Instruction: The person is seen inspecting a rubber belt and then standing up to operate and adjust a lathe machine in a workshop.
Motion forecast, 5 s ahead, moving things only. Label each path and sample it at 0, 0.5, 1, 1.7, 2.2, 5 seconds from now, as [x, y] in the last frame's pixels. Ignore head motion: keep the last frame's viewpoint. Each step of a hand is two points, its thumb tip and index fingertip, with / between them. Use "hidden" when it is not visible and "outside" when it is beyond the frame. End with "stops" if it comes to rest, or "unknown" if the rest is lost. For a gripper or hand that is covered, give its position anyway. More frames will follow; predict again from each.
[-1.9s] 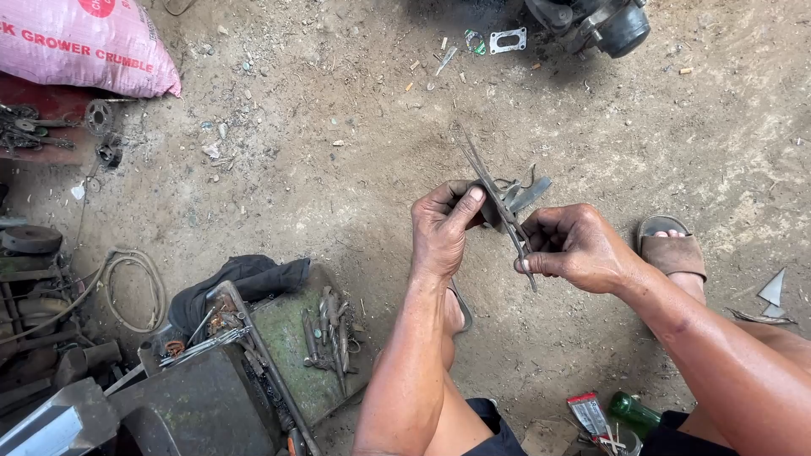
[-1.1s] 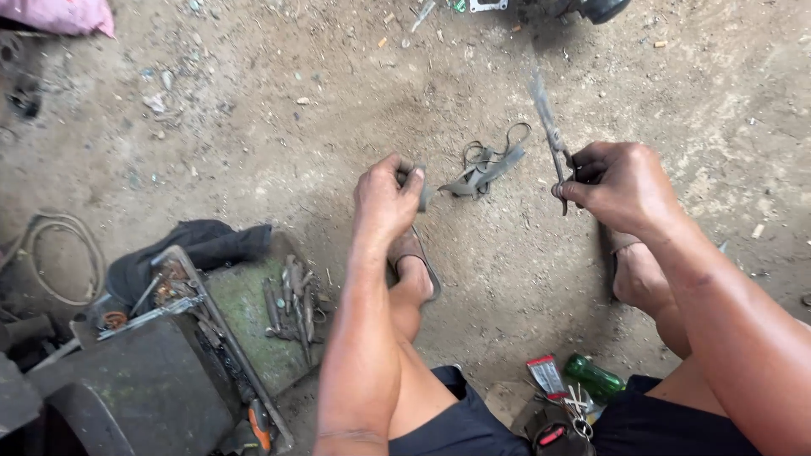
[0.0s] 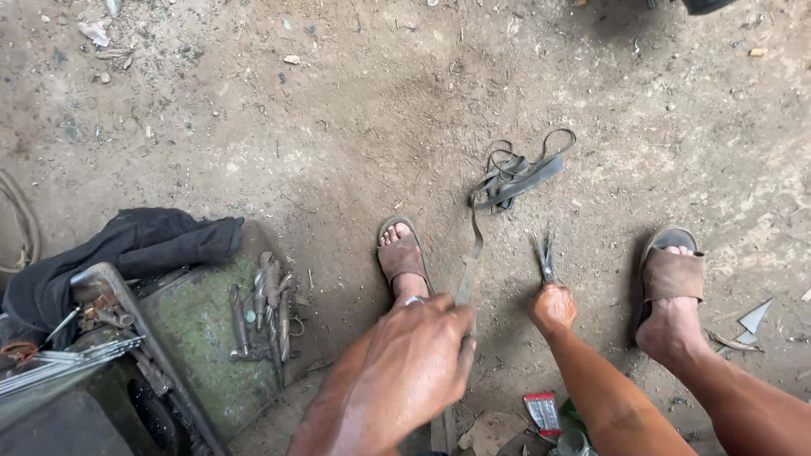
metal scissors: [546, 266] [547, 289] stops
wide grey rubber strip: [501, 193] [471, 198] [504, 197] [495, 224] stops
long thin rubber strips: [555, 142] [530, 158] [688, 174] hidden outside outside
left hand: [469, 341]/[460, 343] [460, 358]/[455, 360] [441, 324]/[438, 306] outside [475, 387]/[478, 388] [494, 397]/[503, 406]
right hand: [546, 294]/[544, 299] [512, 192]/[503, 190] [665, 184]/[678, 158] unknown

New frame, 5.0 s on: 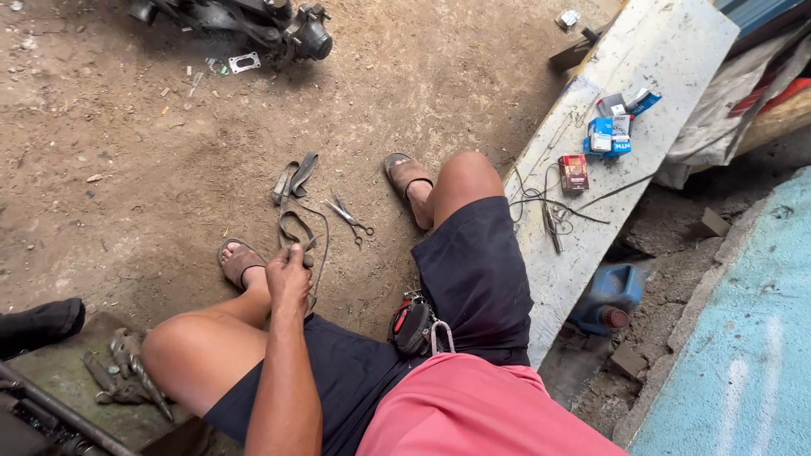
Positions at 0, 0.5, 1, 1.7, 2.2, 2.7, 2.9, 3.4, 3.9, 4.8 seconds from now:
long thin rubber strips: [621, 190] [588, 38] [341, 140] [312, 234] [331, 229] [340, 237] stops
left hand: [297, 245]/[306, 248] [300, 247]/[298, 242] [289, 232]/[296, 230] [307, 222]/[307, 222] [345, 237]/[346, 234] [339, 226]/[339, 226] [328, 224]/[333, 227] [327, 226]/[334, 238] [326, 228]/[321, 222] [329, 225]/[325, 226]

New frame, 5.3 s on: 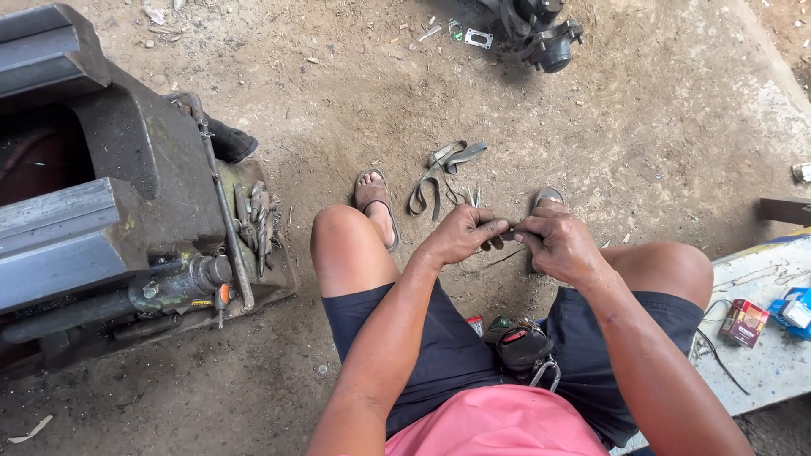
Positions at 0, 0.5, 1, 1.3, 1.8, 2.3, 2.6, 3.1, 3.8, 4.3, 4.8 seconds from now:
long thin rubber strips: [509, 236] [504, 232] [505, 220] [482, 204] [469, 186] [474, 203] [488, 211] [457, 171] [460, 159] [499, 210] [482, 202]
left hand: [510, 223]/[511, 235] [509, 239]/[517, 229] [488, 198]/[507, 193] [481, 190]/[487, 175] [444, 174]/[463, 167] [432, 190]/[456, 192] [484, 225]/[499, 220] [447, 163]/[463, 150] [446, 151]/[467, 143] [485, 201]/[505, 199] [485, 184]/[501, 191]
right hand: [518, 235]/[514, 234] [514, 233]/[518, 235] [498, 232]/[492, 230] [496, 229]/[500, 234] [480, 226]/[492, 232] [488, 220]/[500, 234] [500, 207]/[520, 223] [499, 227]/[492, 227] [496, 213]/[495, 221] [515, 190]/[514, 200] [495, 227]/[498, 232]

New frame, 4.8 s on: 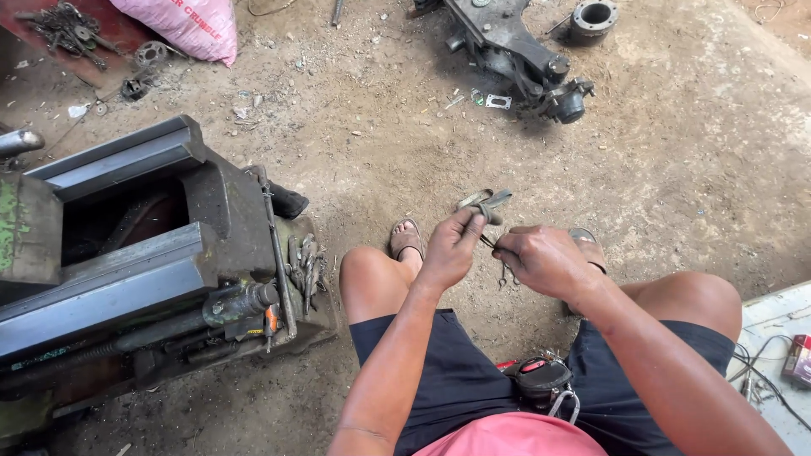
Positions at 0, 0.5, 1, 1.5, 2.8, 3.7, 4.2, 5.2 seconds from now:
long thin rubber strips: [484, 231] [505, 254] [496, 253] [503, 262] [515, 254] [513, 273] [503, 285] [507, 267]
left hand: [483, 214]/[498, 220] [489, 243]/[502, 249] [481, 234]/[497, 247] [488, 243]/[498, 252] [504, 242]/[502, 257] [498, 267]/[494, 268] [484, 260]/[484, 260] [509, 248]/[504, 249]
right hand: [499, 253]/[504, 258] [506, 231]/[504, 231] [507, 242]/[496, 236] [505, 258]/[512, 249] [535, 250]/[521, 225] [525, 236]/[512, 250] [504, 274]/[493, 270] [511, 255]/[504, 268]

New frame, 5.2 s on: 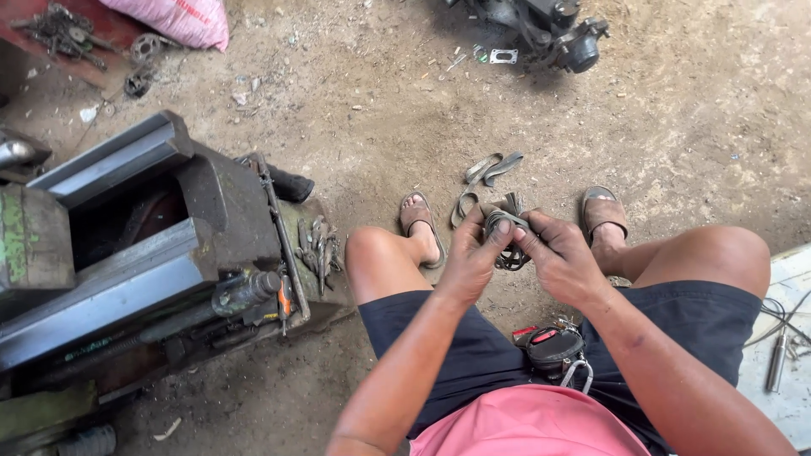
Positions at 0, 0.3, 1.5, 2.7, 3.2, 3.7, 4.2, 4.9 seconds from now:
long thin rubber strips: [508, 238] [495, 235] [506, 258] [531, 259] [568, 295] [648, 306] [703, 332] [753, 280]
thin dark rubber strip: [781, 317] [781, 317] [781, 317] [781, 317] [781, 317] [781, 317] [781, 317] [802, 325]
left hand: [509, 218]/[505, 218] [506, 203]/[509, 190] [480, 215]/[499, 199] [525, 264]/[535, 238] [561, 284]/[566, 282] [660, 306]/[668, 305] [715, 341]/[717, 330] [727, 245]/[718, 237]
right hand: [511, 225]/[505, 238] [499, 236]/[504, 247] [493, 258]/[489, 268] [527, 253]/[530, 270] [550, 281]/[538, 297] [633, 311]/[647, 272] [694, 350]/[692, 351] [751, 299]/[750, 298]

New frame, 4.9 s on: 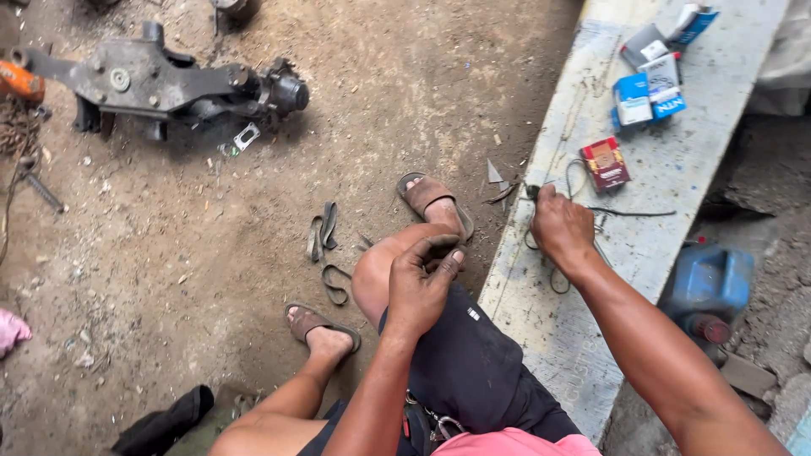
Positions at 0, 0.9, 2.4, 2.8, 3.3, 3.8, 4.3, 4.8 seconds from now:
long thin rubber strips: [533, 194] [495, 226] [338, 384] [322, 387] [305, 398] [324, 344] [321, 396] [308, 450]
thin dark rubber strip: [583, 209] [448, 233] [327, 415] [322, 414] [308, 425] [308, 429] outside outside
left hand: [458, 250]/[454, 236] [399, 188]/[406, 191] [339, 376]/[335, 370] [317, 389]/[318, 385] [296, 393]/[301, 393] outside outside [301, 454]/[314, 451]
right hand: [543, 212]/[545, 206] [491, 232]/[498, 229] [355, 397]/[313, 347] [353, 386]/[329, 349] [329, 398]/[330, 383] [337, 351]/[351, 342] [329, 393]/[338, 397] [317, 449]/outside

